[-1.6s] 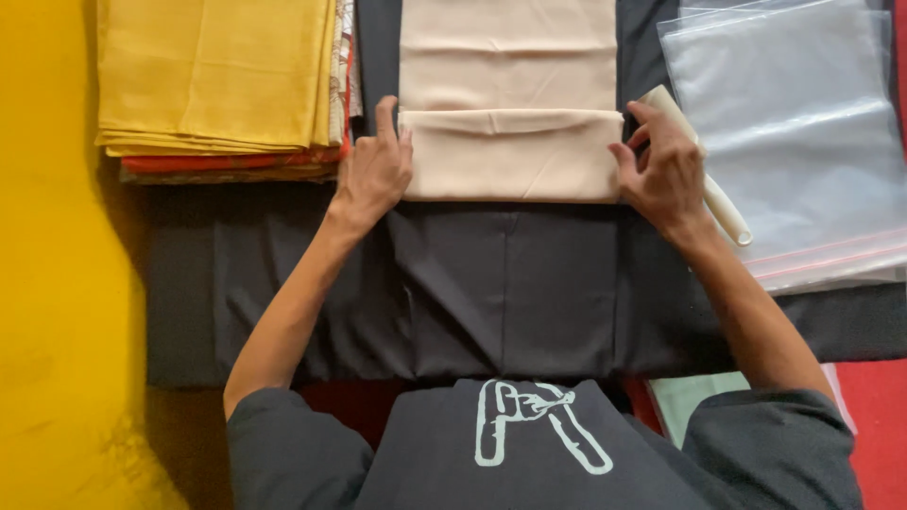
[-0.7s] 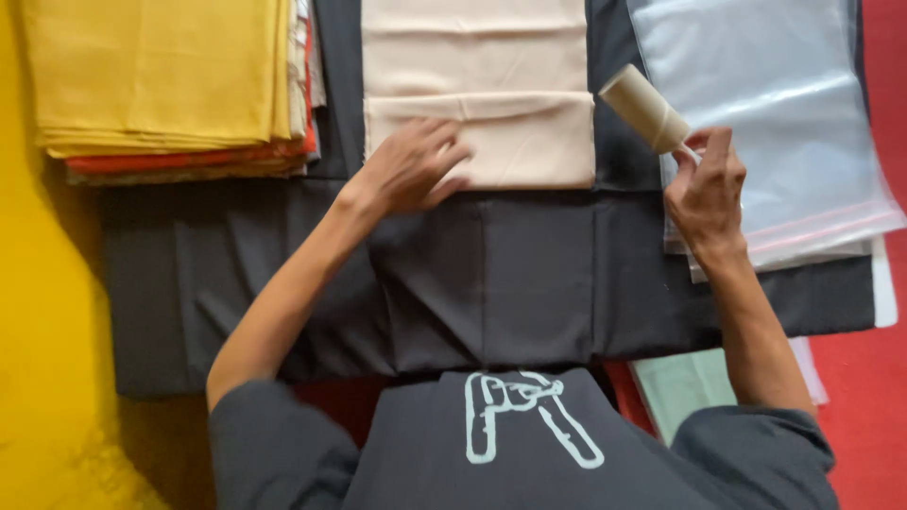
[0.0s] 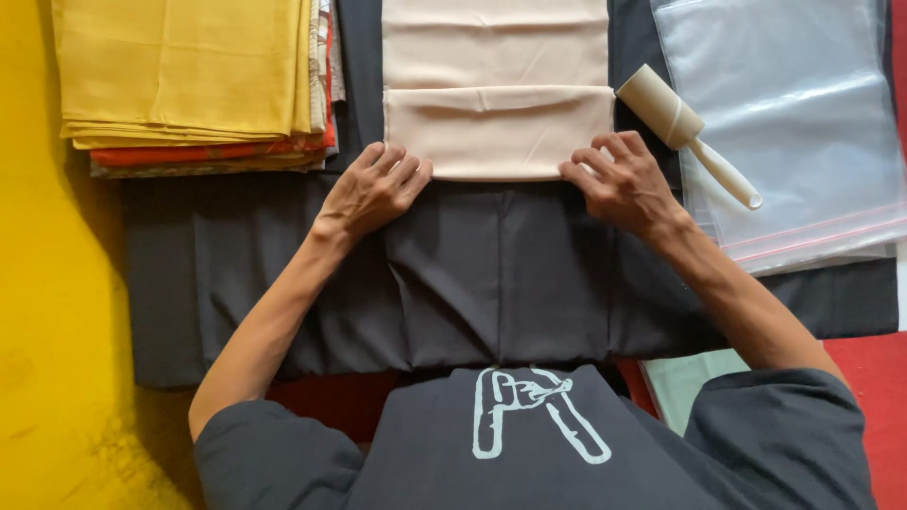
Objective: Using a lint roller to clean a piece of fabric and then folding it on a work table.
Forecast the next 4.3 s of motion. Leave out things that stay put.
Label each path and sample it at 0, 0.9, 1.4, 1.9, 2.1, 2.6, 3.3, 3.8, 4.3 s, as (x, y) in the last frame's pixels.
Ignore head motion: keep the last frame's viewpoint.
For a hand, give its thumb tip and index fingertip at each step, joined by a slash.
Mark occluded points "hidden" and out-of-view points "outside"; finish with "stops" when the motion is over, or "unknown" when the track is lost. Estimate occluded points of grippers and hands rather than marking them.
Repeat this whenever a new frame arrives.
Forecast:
beige folded fabric: (497, 79) (495, 76) (507, 133) (508, 146) stops
cream lint roller: (673, 120) (673, 120) (673, 120) (673, 120) (691, 135) (631, 177) (629, 199) (617, 180) (619, 180)
left hand: (419, 165)/(423, 163) (409, 158)/(413, 153) (418, 251)/(425, 247) (466, 205)/(470, 194) (537, 165)/(546, 164) (601, 157)/(625, 159) (609, 166)/(621, 163) stops
right hand: (575, 162)/(568, 167) (586, 140)/(580, 146) (598, 232)/(591, 233) (704, 164)/(732, 142) (724, 161)/(722, 151) (679, 187)/(654, 174) (674, 214)/(657, 208) (661, 185)/(650, 187) (661, 188)/(654, 191)

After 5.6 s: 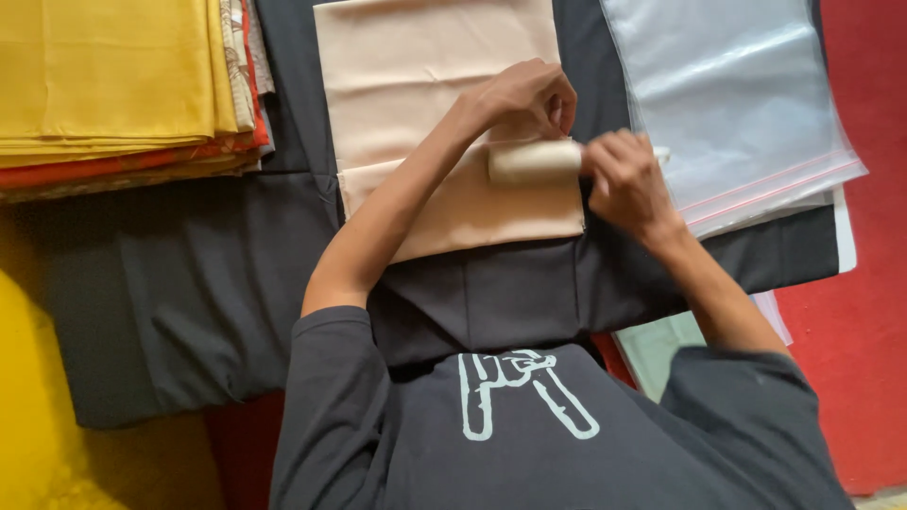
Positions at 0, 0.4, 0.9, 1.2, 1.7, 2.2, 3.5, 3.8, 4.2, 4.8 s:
cream lint roller: (556, 160) (561, 175) (554, 215) (548, 173) (545, 153) (552, 156) (556, 155) (557, 231) (555, 208) (495, 167)
left hand: (554, 141)/(562, 130) (555, 145)/(561, 131) (553, 146)/(560, 132) (549, 145)/(556, 134) (547, 137)/(559, 131) (547, 140)/(560, 135) (554, 141)/(561, 132) (555, 148)/(563, 133) (554, 148)/(560, 134) (456, 144)/(475, 140)
right hand: (600, 166)/(589, 168) (604, 176)/(597, 179) (599, 206)/(589, 207) (591, 178)/(583, 180) (588, 159)/(581, 159) (591, 161)/(589, 169) (600, 166)/(591, 166) (603, 226)/(591, 226) (603, 210)/(590, 207) (534, 167)/(532, 173)

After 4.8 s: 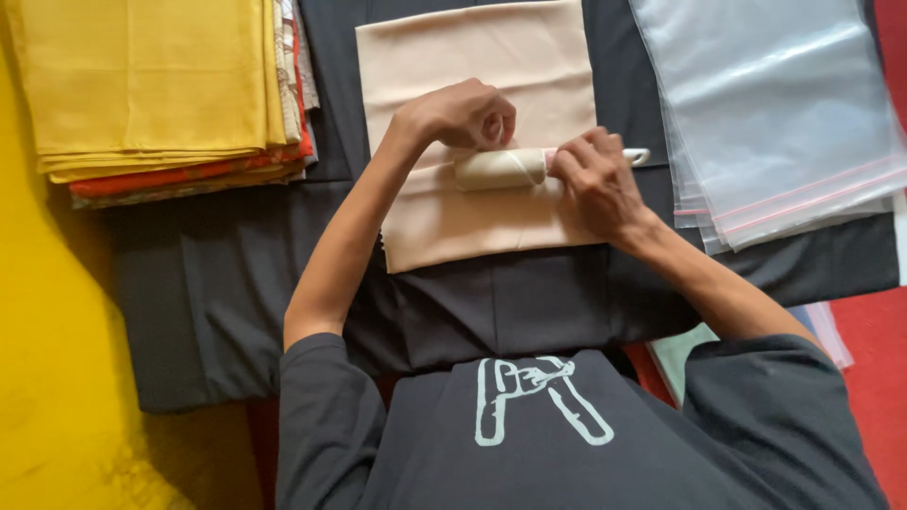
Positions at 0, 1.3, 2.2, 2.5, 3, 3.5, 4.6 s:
cream lint roller: (522, 167) (523, 169) (529, 214) (521, 169) (528, 163) (525, 160) (514, 157)
right hand: (560, 168)/(558, 174) (560, 178)/(556, 181) (574, 205)/(564, 210) (563, 179)/(557, 182) (565, 170)/(563, 172) (569, 166)/(565, 171) (556, 161)/(552, 168)

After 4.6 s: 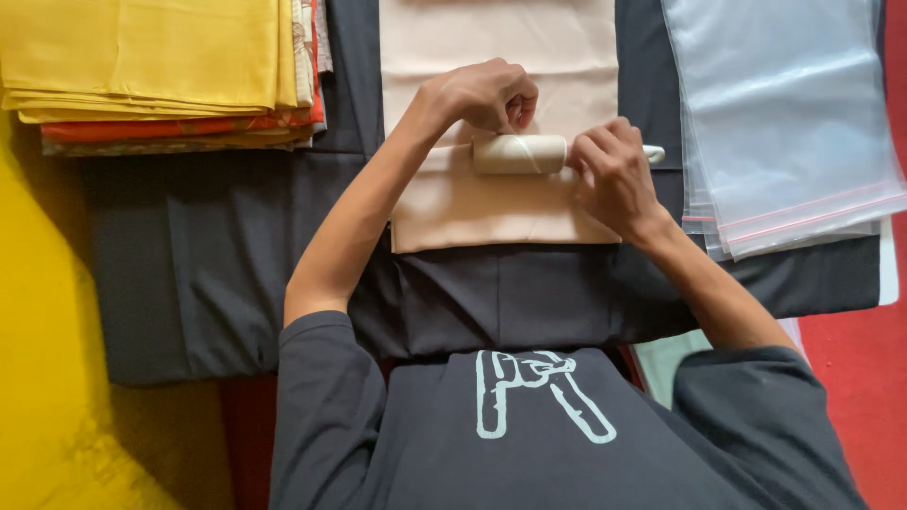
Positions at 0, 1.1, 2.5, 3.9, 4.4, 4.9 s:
cream lint roller: (540, 154) (537, 170) (579, 124) (471, 162) (475, 198) (476, 234)
left hand: (503, 142)/(515, 129) (505, 146)/(517, 130) (558, 26)/(562, 23) (437, 124)/(449, 114) (451, 152)/(455, 106) (451, 157)/(455, 112)
right hand: (581, 163)/(577, 170) (579, 177)/(575, 183) (616, 142)/(617, 142) (514, 165)/(507, 168) (522, 206)/(511, 206) (529, 229)/(511, 228)

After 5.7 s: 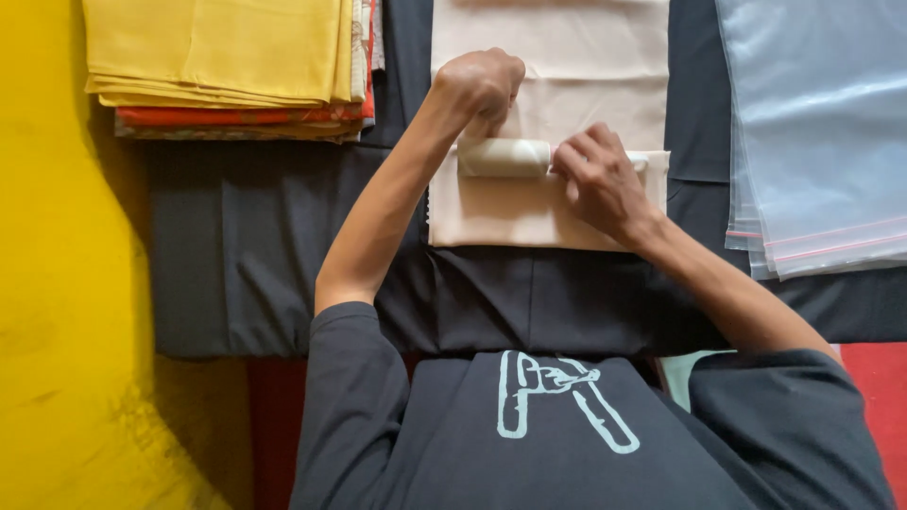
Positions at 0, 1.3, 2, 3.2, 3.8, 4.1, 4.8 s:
cream lint roller: (524, 159) (528, 213) (525, 236) (483, 233) (470, 217) (475, 159) (484, 158)
left hand: (483, 115)/(493, 113) (491, 155)/(498, 118) (490, 154)/(497, 112) (488, 149)/(497, 106) (486, 147)/(495, 106) (478, 141)/(486, 119) (479, 141)/(485, 121)
right hand: (569, 169)/(561, 172) (577, 222)/(563, 215) (581, 242)/(563, 240) (540, 233)/(517, 221) (520, 225)/(499, 211) (517, 166)/(510, 162) (522, 168)/(516, 168)

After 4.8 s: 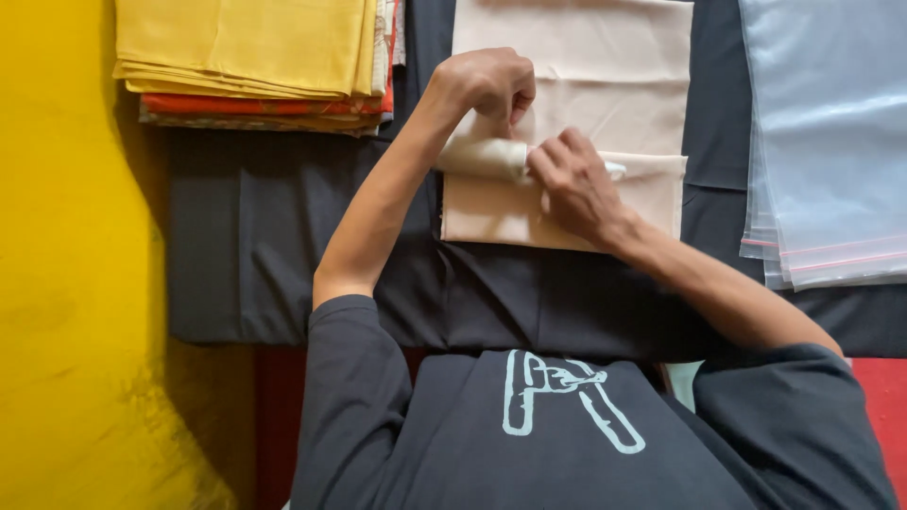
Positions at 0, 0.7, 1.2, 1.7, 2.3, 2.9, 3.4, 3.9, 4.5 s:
beige folded fabric: (567, 122) (567, 122) (567, 122) (567, 122) (567, 122) (567, 122) (567, 122) (592, 134) (579, 160)
cream lint roller: (503, 159) (491, 206) (495, 165) (501, 155) (501, 165) (498, 159) (544, 227) (729, 150) (755, 163)
left hand: (498, 142)/(505, 123) (499, 152)/(502, 124) (495, 144)/(503, 126) (495, 137)/(506, 127) (496, 140)/(510, 131) (503, 149)/(510, 130) (506, 159)/(512, 142) (568, 252)/(570, 232) (556, 292)/(561, 284)
right hand: (540, 170)/(534, 170) (537, 212)/(525, 205) (536, 179)/(527, 172) (546, 169)/(537, 170) (547, 171)/(538, 167) (540, 179)/(532, 169) (584, 226)/(580, 233) (750, 198)/(760, 175) (777, 195)/(789, 181)

